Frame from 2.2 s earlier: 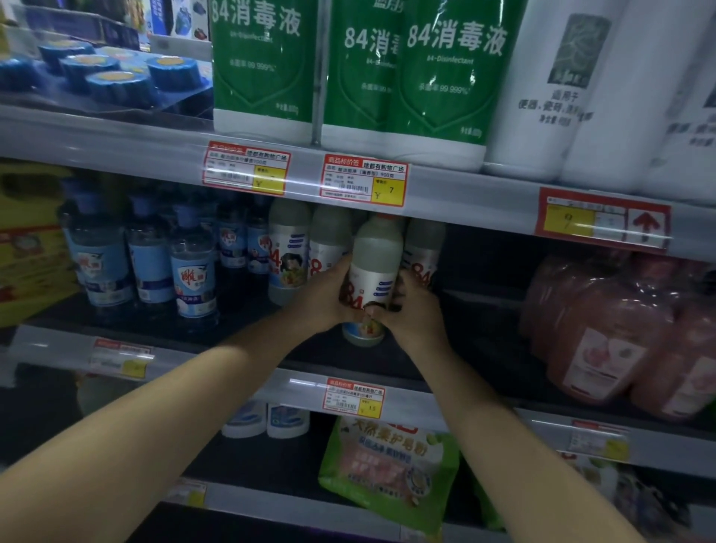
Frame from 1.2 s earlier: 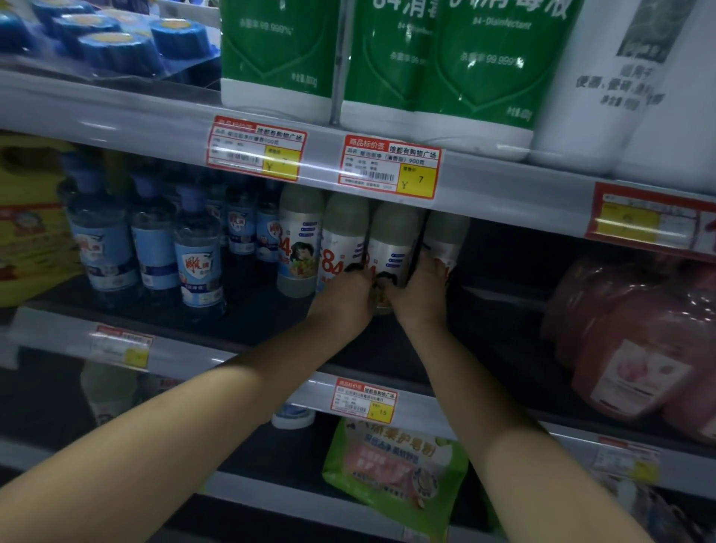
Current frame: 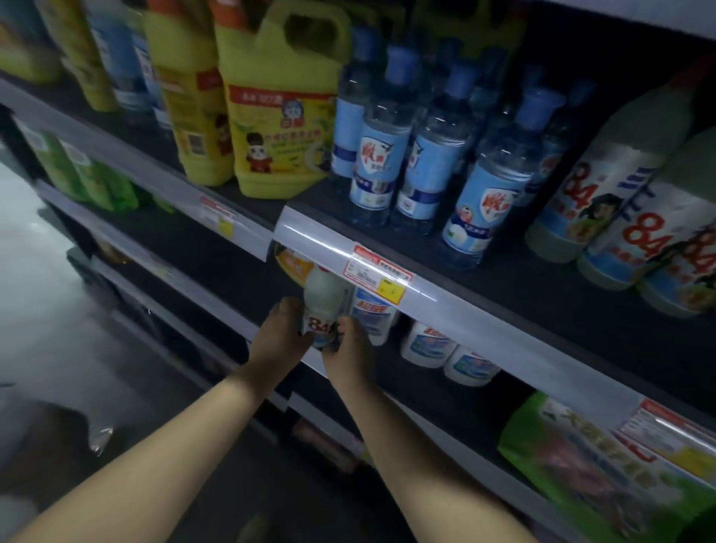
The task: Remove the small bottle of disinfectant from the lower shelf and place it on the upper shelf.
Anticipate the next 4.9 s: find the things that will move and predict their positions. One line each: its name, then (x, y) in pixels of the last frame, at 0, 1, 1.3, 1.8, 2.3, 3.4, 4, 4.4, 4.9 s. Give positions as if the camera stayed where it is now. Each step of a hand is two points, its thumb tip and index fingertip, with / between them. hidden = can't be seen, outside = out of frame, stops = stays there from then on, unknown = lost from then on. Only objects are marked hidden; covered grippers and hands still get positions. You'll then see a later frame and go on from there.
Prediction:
small red-capped disinfectant bottle: (323, 308) (308, 342) (360, 350) outside outside outside outside outside outside
left hand: (311, 333)/(303, 311) (317, 356)/(305, 316) (361, 381)/(353, 320) (692, 396)/(704, 266) outside outside outside outside outside
right hand: (322, 342)/(329, 323) (314, 356)/(319, 315) (357, 377)/(366, 325) (682, 384)/outside outside outside outside outside outside

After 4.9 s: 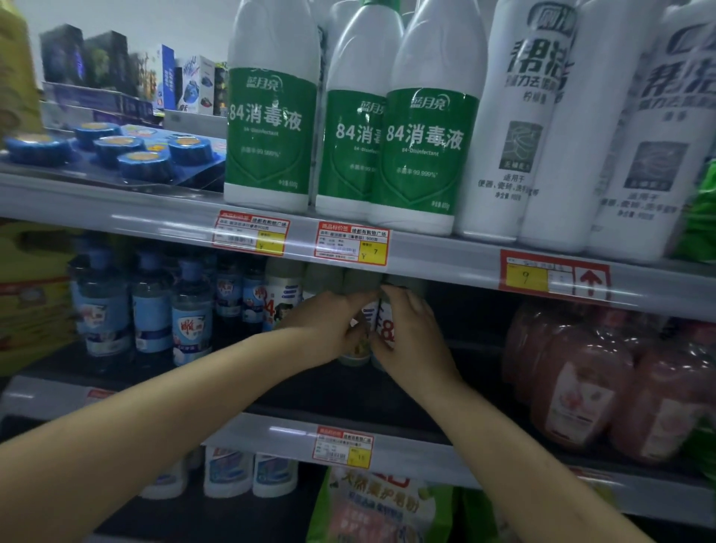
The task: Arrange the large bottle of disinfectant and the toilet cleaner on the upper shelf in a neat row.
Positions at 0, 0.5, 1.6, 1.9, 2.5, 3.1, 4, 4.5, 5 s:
small red-capped disinfectant bottle: (394, 313) (397, 327) (397, 327) (397, 327) (397, 327) (397, 327) (397, 327) (397, 327) hidden
large green-and-white disinfectant bottle: (271, 95) (271, 95) (272, 90) (273, 70) outside outside outside outside outside
large green-and-white disinfectant bottle: (428, 110) (428, 110) (428, 110) (428, 110) (428, 110) (428, 110) (433, 102) (443, 46) outside
left hand: (370, 318)/(391, 284) (326, 402)/(369, 329) (295, 147)/(283, 135) (301, 134)/(272, 111) (553, 39)/(518, 1) outside (471, 164)/(379, 106) (485, 120)/(392, 65) outside
right hand: (369, 326)/(374, 281) (353, 390)/(345, 316) (426, 176)/(429, 122) (445, 158)/(448, 101) (455, 95)/(491, 30) (625, 78)/(673, 26) outside outside outside

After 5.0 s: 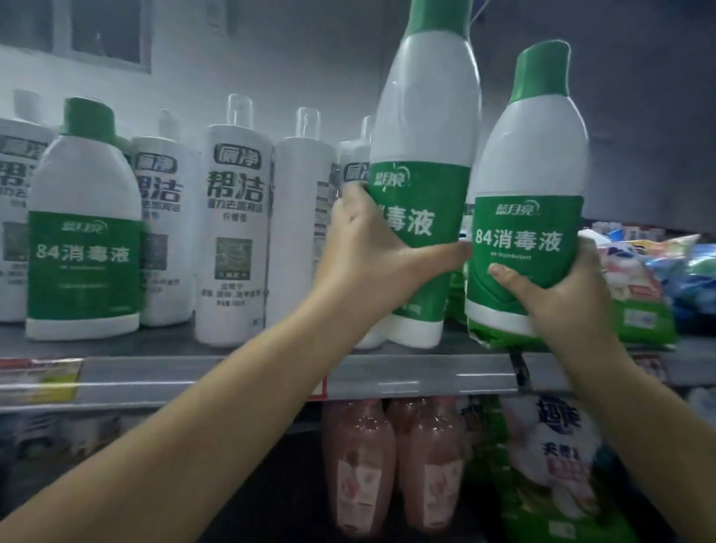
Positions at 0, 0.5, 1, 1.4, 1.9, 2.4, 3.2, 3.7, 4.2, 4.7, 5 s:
large green-and-white disinfectant bottle: (528, 202) (587, 203) (545, 208) (515, 213) (509, 208) (484, 204) (480, 199) (473, 208) (476, 153) (359, 113) (216, 93)
large green-and-white disinfectant bottle: (420, 174) (454, 237) (443, 251) (436, 250) (426, 259) stops
white toilet cleaner bottle: (354, 185) (354, 185) (354, 185) (354, 185) (354, 185) (354, 185) (376, 245) (386, 243) (367, 192) (195, 130) (22, 124)
left hand: (474, 246)/(397, 193) (500, 279)/(420, 237) (484, 286)/(406, 242) (472, 284)/(402, 239) (444, 272)/(437, 220) (403, 224)/(360, 158) (412, 174)/(362, 123) (417, 196)/(368, 180) (404, 136)/(344, 115) (266, 43)/(183, 16) (121, 47)/outside
right hand: (489, 267)/(536, 233) (545, 274)/(593, 241) (511, 274)/(550, 243) (486, 274)/(522, 245) (473, 270)/(509, 241) (451, 265)/(492, 234) (447, 263)/(487, 231) (439, 274)/(474, 241) (436, 236)/(473, 195) (321, 204)/(360, 159) (184, 202)/(239, 156)

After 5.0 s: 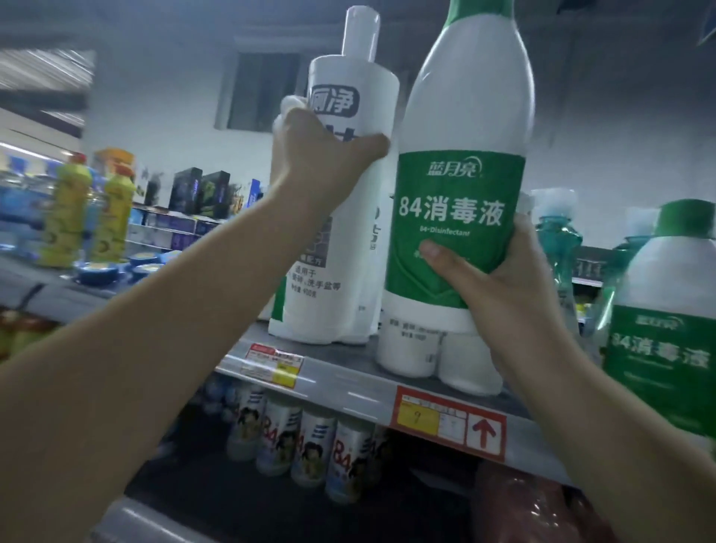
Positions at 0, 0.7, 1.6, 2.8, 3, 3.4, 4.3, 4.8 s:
large green-and-white disinfectant bottle: (461, 159) (374, 209) (419, 227) (623, 261) (616, 279) (599, 286) (572, 306) (566, 307)
white toilet cleaner bottle: (333, 190) (238, 218) (248, 239) stops
white toilet cleaner bottle: (407, 349) (407, 349) (407, 349) (407, 349) (407, 349) (407, 349) (423, 272) (416, 263)
left hand: (386, 132)/(331, 112) (274, 180)/(226, 157) (287, 204)/(230, 177) (457, 268)/(428, 207) (482, 291)/(468, 226) (496, 309)/(471, 246) (454, 287)/(394, 239) (444, 283)/(407, 258)
right hand: (420, 246)/(463, 209) (346, 281)/(379, 245) (385, 293)/(423, 260) (571, 324)/(614, 295) (568, 343)/(611, 313) (552, 354)/(596, 319) (541, 358)/(589, 317) (539, 317)/(602, 264)

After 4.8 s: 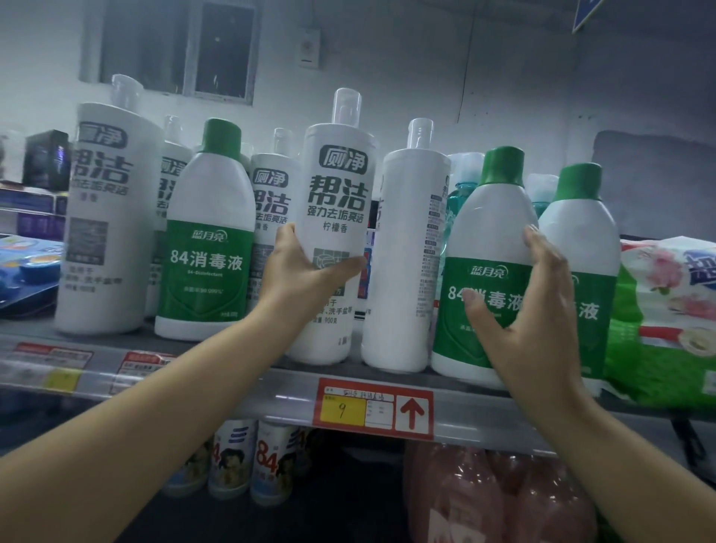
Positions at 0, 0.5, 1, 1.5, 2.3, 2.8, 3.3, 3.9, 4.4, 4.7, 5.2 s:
large green-and-white disinfectant bottle: (208, 233) (208, 233) (207, 233) (207, 233) (276, 242) (315, 245) (312, 246) (314, 246) (315, 247) (316, 247) (343, 250)
white toilet cleaner bottle: (330, 235) (219, 146) (110, 135) (98, 133) (135, 161) (192, 201) (206, 224) (199, 224) stops
white toilet cleaner bottle: (406, 254) (406, 254) (406, 254) (406, 254) (406, 254) (406, 254) (406, 254) (406, 254) (404, 255) (405, 248) (408, 224)
left hand: (364, 257)/(323, 231) (264, 191)/(207, 154) (162, 179)/(87, 135) (152, 175)/(71, 133) (182, 192)/(115, 159) (230, 219)/(174, 194) (244, 242)/(192, 219) (323, 274)/(291, 213) (341, 308)/(300, 277) (346, 310)/(300, 286) (365, 295)/(316, 278)
right hand: (461, 287)/(517, 227) (267, 262)/(288, 212) (183, 248)/(244, 236) (180, 257)/(251, 247) (246, 266)/(288, 256) (285, 271)/(326, 259) (286, 273)/(357, 207) (384, 159)/(454, 80) (386, 163)/(426, 138) (389, 152)/(431, 122) (384, 109)/(431, 75)

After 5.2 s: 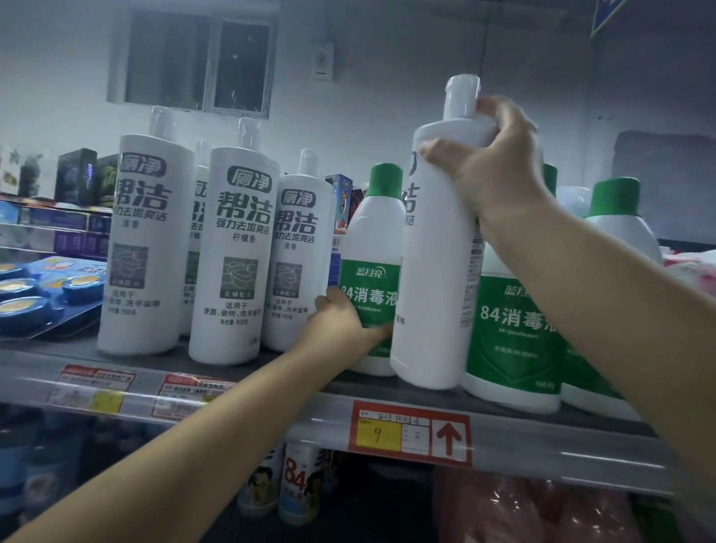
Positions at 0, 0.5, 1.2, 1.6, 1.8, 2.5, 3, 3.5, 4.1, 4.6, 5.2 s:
large green-and-white disinfectant bottle: (519, 291) (519, 291) (519, 291) (519, 291) (519, 291) (519, 291) (522, 290) (480, 284) (431, 276) (432, 276) (439, 278)
large green-and-white disinfectant bottle: (373, 270) (345, 284) (345, 284) (345, 284) (345, 284) (384, 273) (384, 274) (385, 271) (367, 266) (376, 267) (383, 268)
white toilet cleaner bottle: (442, 246) (349, 205) (305, 254) (307, 254) (305, 252) (297, 254) stops
left hand: (394, 313)/(343, 296) (372, 308)/(314, 234) (330, 312)/(260, 231) (331, 311)/(259, 232) (335, 314)/(271, 233) (411, 309)/(347, 241) (416, 310)/(335, 244) (420, 309)/(342, 244) (390, 302)/(322, 253) (402, 297)/(330, 247) (376, 248)/(352, 202)
right hand: (417, 133)/(462, 97) (329, 104)/(377, 83) (272, 154)/(323, 136) (274, 172)/(329, 126) (357, 187)/(384, 136) (500, 227)/(542, 169) (489, 261)/(565, 218) (457, 256)/(514, 222) (407, 254)/(461, 219) (409, 264)/(469, 218) (413, 268)/(471, 219)

